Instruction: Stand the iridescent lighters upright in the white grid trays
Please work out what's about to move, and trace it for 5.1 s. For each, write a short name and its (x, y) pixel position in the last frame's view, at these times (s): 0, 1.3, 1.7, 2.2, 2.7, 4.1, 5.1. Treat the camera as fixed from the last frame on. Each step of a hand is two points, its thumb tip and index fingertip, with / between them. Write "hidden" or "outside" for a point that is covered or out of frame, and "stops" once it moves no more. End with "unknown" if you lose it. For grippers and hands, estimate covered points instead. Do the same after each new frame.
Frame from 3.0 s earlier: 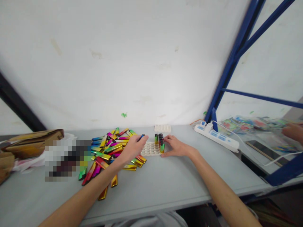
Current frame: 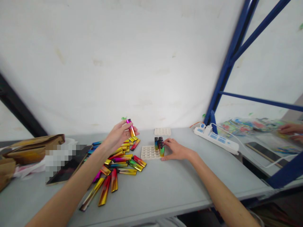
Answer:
magenta and gold lighter: (131, 128) (148, 142) (149, 144) (156, 147) stops
red and gold lighter: hidden hidden hidden hidden hidden (136, 131) (146, 144)
left hand: (135, 124)/(133, 126) (155, 140)/(152, 143) (154, 140)/(156, 142) (157, 149)/(161, 145) (158, 147)/(162, 140) (141, 127)/(140, 128) (150, 136)/(151, 144)

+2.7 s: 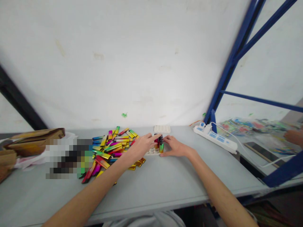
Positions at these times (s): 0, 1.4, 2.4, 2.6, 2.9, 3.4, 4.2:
red and gold lighter: hidden (136, 126) (146, 140) (149, 138) (155, 145) stops
left hand: (157, 143)/(161, 136) (141, 123)/(140, 124) (150, 132)/(150, 141) (156, 138)/(154, 141) (159, 147)/(159, 145) (159, 147)/(160, 145) (124, 136)/(120, 136)

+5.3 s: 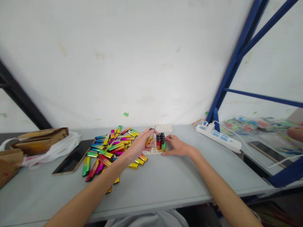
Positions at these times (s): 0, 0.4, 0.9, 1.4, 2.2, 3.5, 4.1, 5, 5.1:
orange-gold lighter: (149, 139) (147, 140) (148, 142) (158, 146) (160, 145) (156, 143) stops
magenta and gold lighter: hidden hidden hidden hidden hidden hidden (136, 130) (137, 137) (138, 139)
left hand: (155, 130)/(157, 134) (151, 133)/(149, 143) (152, 133)/(153, 139) (161, 147)/(162, 145) (161, 147)/(163, 141) (128, 139)/(128, 139) (139, 130)/(138, 131) (139, 129)/(139, 141) (140, 132)/(140, 141)
right hand: (163, 156)/(161, 142) (163, 156)/(161, 142) (163, 156)/(162, 143) (164, 156)/(162, 143) (163, 156)/(162, 144) (158, 155)/(160, 141) (156, 152)/(160, 140) stops

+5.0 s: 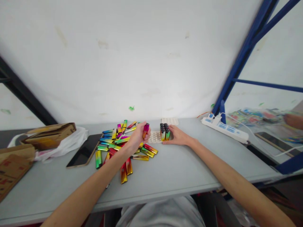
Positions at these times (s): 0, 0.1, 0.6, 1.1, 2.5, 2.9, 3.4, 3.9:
magenta and gold lighter: (145, 131) (146, 132) (147, 131) (153, 126) (157, 129) stops
left hand: (148, 122)/(148, 134) (148, 125)/(149, 134) (150, 126)/(149, 133) (157, 122)/(156, 125) (157, 130)/(157, 125) (135, 129)/(140, 124) (137, 131)/(144, 127) (142, 125)/(144, 123)

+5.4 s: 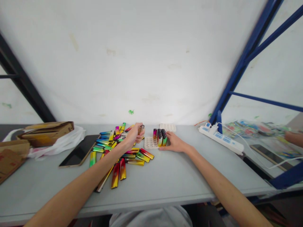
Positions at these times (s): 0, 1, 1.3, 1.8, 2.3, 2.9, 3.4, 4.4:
gold lighter: (141, 130) (150, 134) (155, 136) stops
silver and gold lighter: hidden hidden hidden hidden (131, 128) (134, 126) (148, 137) (147, 133)
left hand: (143, 123)/(140, 133) (154, 133)/(154, 132) (156, 136)/(157, 136) (156, 135)/(159, 130) (129, 135)/(130, 136) (136, 126)/(136, 128) (152, 132)/(150, 137) (152, 132)/(146, 139)

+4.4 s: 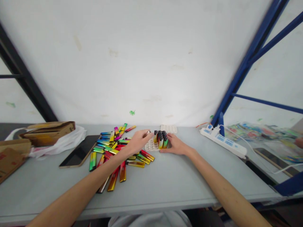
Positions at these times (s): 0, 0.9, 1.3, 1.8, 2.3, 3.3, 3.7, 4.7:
silver and gold lighter: (147, 134) (153, 136) (155, 139) (156, 139) (155, 139) (155, 139) (155, 139) hidden
green and gold lighter: hidden hidden hidden hidden (140, 136) (143, 129) (144, 131) (155, 141)
left hand: (152, 134)/(147, 141) (156, 137)/(158, 135) (158, 139)/(161, 137) (156, 139)/(159, 133) (141, 134)/(141, 135) (148, 125)/(145, 124) (146, 123)/(146, 135) (158, 137)/(157, 137)

